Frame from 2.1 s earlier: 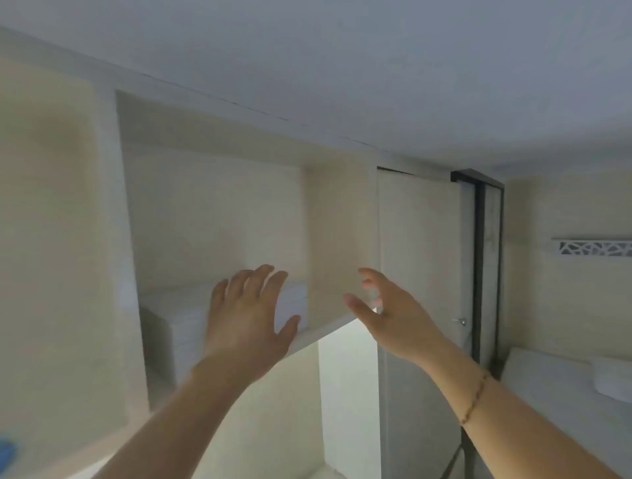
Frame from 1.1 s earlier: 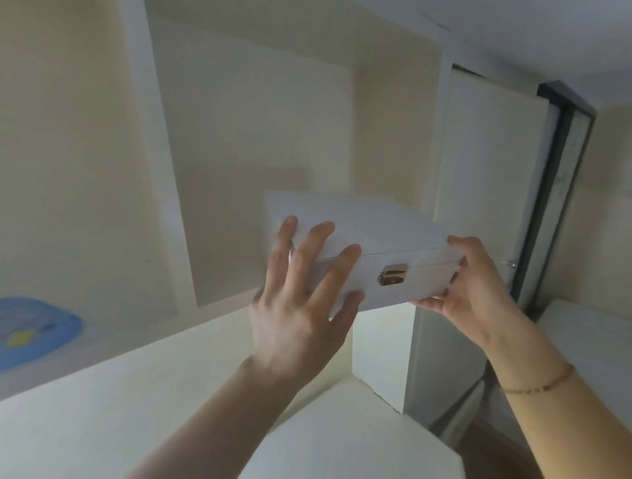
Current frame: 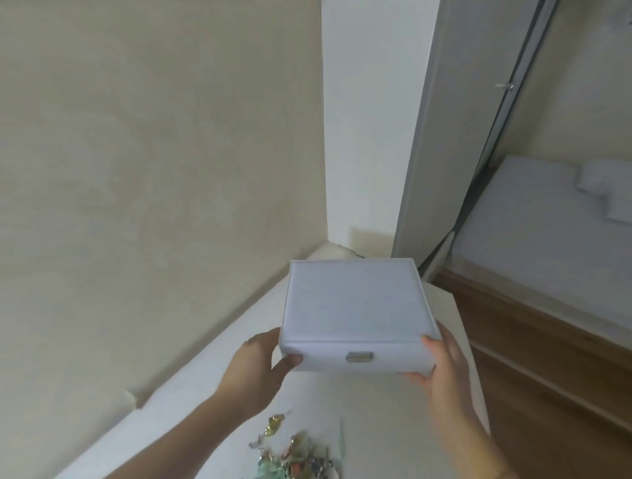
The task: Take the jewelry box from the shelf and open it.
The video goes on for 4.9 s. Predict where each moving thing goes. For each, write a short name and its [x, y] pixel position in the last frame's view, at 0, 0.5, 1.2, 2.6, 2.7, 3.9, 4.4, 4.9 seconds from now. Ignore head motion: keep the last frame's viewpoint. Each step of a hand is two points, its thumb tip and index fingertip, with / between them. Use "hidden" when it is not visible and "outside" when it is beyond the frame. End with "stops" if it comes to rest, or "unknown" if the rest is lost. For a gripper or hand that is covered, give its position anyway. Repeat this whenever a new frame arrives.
white jewelry box: [355, 314] [342, 349] [326, 370] [328, 364] [331, 347] [311, 324] stops
jewelry box insert tray: hidden hidden hidden [331, 339] [331, 339] [314, 332] [333, 330] [318, 332]
left hand: [298, 348]/[303, 333] [291, 359]/[296, 354] [284, 362]/[285, 356] [277, 297]/[284, 279] [287, 275]/[279, 248] [292, 360]/[287, 330] [283, 347]/[286, 324] [260, 329]/[273, 337]
right hand: [421, 338]/[420, 314] [403, 363]/[398, 338] [394, 361]/[388, 352] [366, 359]/[372, 364] [365, 359]/[373, 372] [313, 319]/[322, 319] [308, 314]/[320, 314] [323, 333]/[316, 323]

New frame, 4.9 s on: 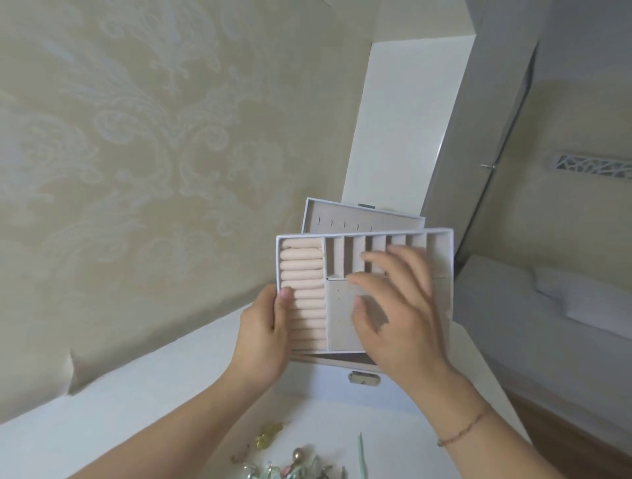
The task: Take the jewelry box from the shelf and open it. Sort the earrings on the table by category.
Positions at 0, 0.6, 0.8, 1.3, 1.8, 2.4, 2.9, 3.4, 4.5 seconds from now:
white jewelry box: [360, 375] [365, 321] [360, 311] [348, 295] [347, 301] [339, 303] stops
jewelry box insert tray: [355, 291] [514, 351] [508, 376] [476, 368] [481, 376] [482, 385] stops
pile of mixed earrings: [291, 466] [291, 466] [291, 466] [291, 466] [291, 466] [291, 466] outside outside outside
left hand: [284, 283]/[288, 311] [347, 382]/[327, 367] [339, 362]/[315, 361] [315, 336]/[309, 331] [312, 350]/[291, 350] [287, 410]/[288, 369] outside outside outside
right hand: [364, 290]/[358, 274] [593, 391]/[588, 396] [577, 410]/[576, 414] [500, 403]/[511, 388] [516, 410]/[518, 393] [569, 423]/[619, 399] [367, 476]/outside outside outside

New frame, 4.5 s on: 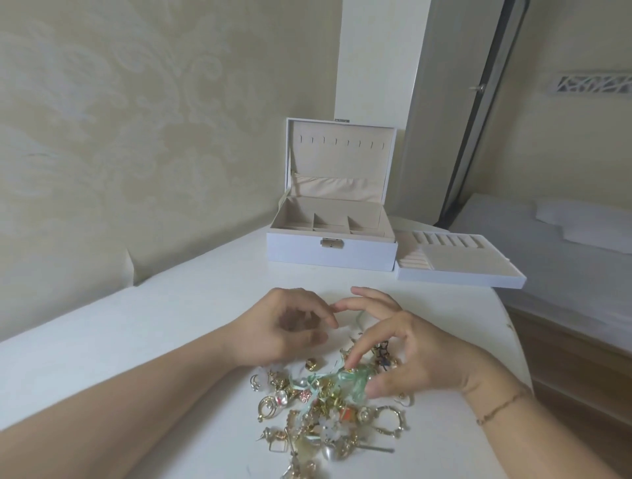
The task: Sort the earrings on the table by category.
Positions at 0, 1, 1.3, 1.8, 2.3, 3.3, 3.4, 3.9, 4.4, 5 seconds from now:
mint green ribbon earrings: [341, 380] [305, 256] [307, 250] [317, 285] [300, 287] [272, 292] [238, 273] stops
gold twisted hoop earring: hidden hidden hidden [364, 342] [364, 342] hidden hidden [373, 352] [351, 329] [322, 302]
left hand: [326, 333]/[337, 326] [304, 261]/[321, 281] [295, 267]/[291, 275] [253, 249]/[250, 257] [298, 268]/[294, 266] [294, 300]/[297, 293] [297, 295]/[301, 294] [300, 302]/[306, 285] [322, 283]/[331, 284] [315, 307]/[312, 304]
right hand: [360, 393]/[344, 368] [312, 201]/[310, 207] [326, 224]/[325, 218] [344, 261]/[331, 252] [353, 273]/[321, 267] [297, 364]/[278, 365] [307, 341]/[281, 349] [357, 357]/[358, 349] [346, 316]/[348, 312] [377, 328]/[368, 331]

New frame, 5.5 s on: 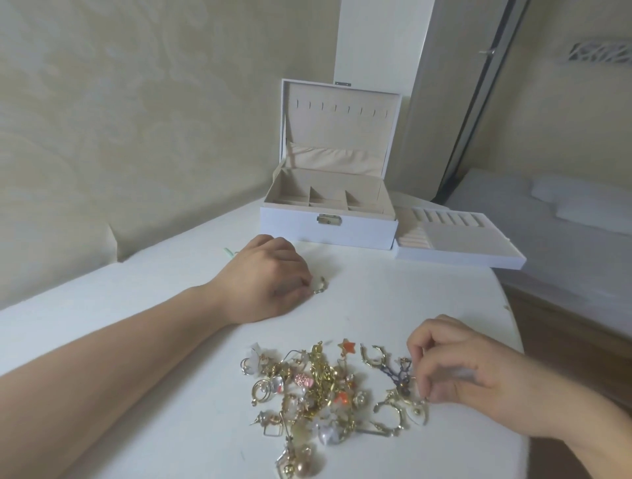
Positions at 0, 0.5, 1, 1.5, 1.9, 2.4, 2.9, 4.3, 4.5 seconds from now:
gold twisted hoop earring: [318, 285] [318, 285] [310, 277] [316, 278] [313, 272] stops
gold twisted hoop earring: [415, 390] [391, 350] [315, 273] [318, 278] [315, 272] stops
gold studded hoop earring: [373, 356] [373, 356] [373, 356] [373, 356] [373, 356] [375, 354] [349, 273] [343, 278] [343, 278]
gold studded hoop earring: [390, 416] [390, 416] [390, 416] [390, 416] [390, 416] [390, 416] [390, 416] [348, 253] [343, 271]
left hand: [311, 286]/[306, 284] [314, 286]/[311, 271] [313, 282]/[311, 242] [308, 282]/[312, 278] [308, 276]/[310, 260] [307, 276]/[309, 270] [305, 272]/[305, 271] [304, 273]/[310, 269] [303, 276]/[306, 275]
right hand: [418, 397]/[423, 401] [386, 337]/[379, 336] [322, 260]/[317, 266] [335, 271]/[320, 263] [369, 331]/[361, 325] [387, 362]/[387, 364] [357, 277]/[354, 281] [356, 249]/[351, 254] [352, 264]/[347, 269]

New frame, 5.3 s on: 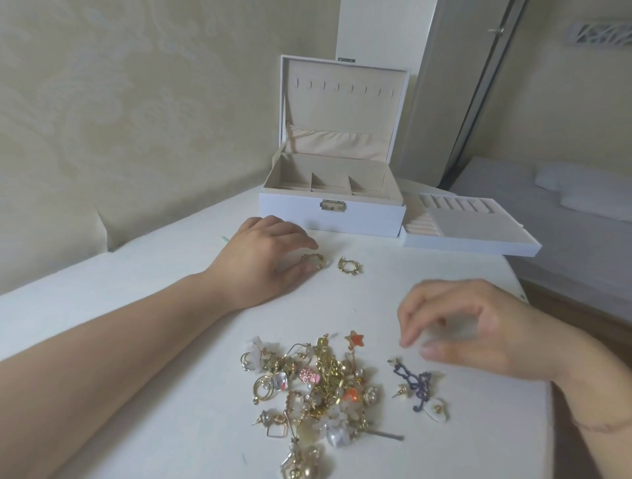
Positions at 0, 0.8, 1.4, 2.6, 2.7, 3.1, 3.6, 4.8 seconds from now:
dark cat-shaped earring: [419, 388] [394, 266] [387, 271] stops
dark cat-shaped earring: [411, 378] [411, 378] [411, 378] [386, 267] [390, 271] stops
gold spiral dangle earrings: [328, 367] [328, 367] [328, 367] [328, 367] [328, 367] [328, 367] [352, 383] [369, 349]
right hand: [415, 354]/[408, 352] [401, 271]/[402, 273] [403, 334]/[397, 327] [394, 266]/[393, 271] [394, 261]/[393, 261] [347, 356]/[329, 359] [358, 365]/[357, 371] [395, 333]/[390, 327]

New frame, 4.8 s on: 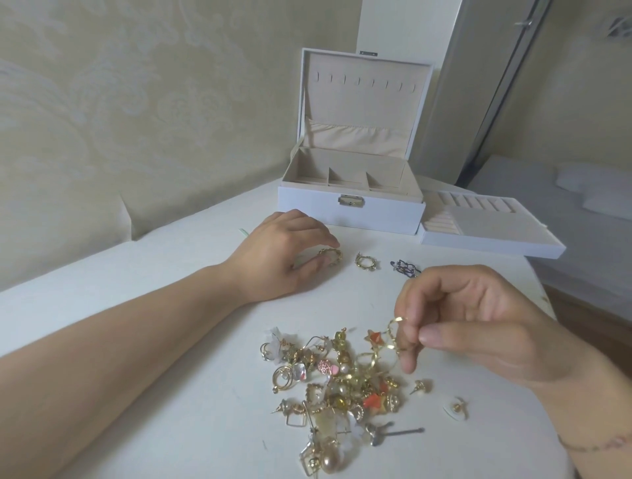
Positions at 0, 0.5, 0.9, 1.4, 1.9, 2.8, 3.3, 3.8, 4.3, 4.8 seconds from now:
gold spiral dangle earrings: [387, 346] [416, 303] [406, 285] [395, 260] [388, 296] [405, 307] [463, 258] [466, 271] [465, 273] [463, 276]
left hand: [331, 255]/[335, 245] [397, 318]/[395, 309] [376, 299]/[384, 294] [363, 255]/[378, 243] [380, 271]/[358, 294] [378, 235]/[334, 278] [310, 204]/[295, 245] [320, 223]/[294, 254] [333, 332]/[315, 328] [315, 341]/[310, 341]
right hand: [417, 330]/[412, 324] [466, 294]/[458, 275] [463, 271]/[442, 249] [446, 256]/[442, 246] [412, 259]/[403, 250] [386, 279]/[362, 260] [456, 261]/[446, 244] [454, 281]/[444, 262] [404, 293]/[392, 278] [347, 340]/[331, 337]

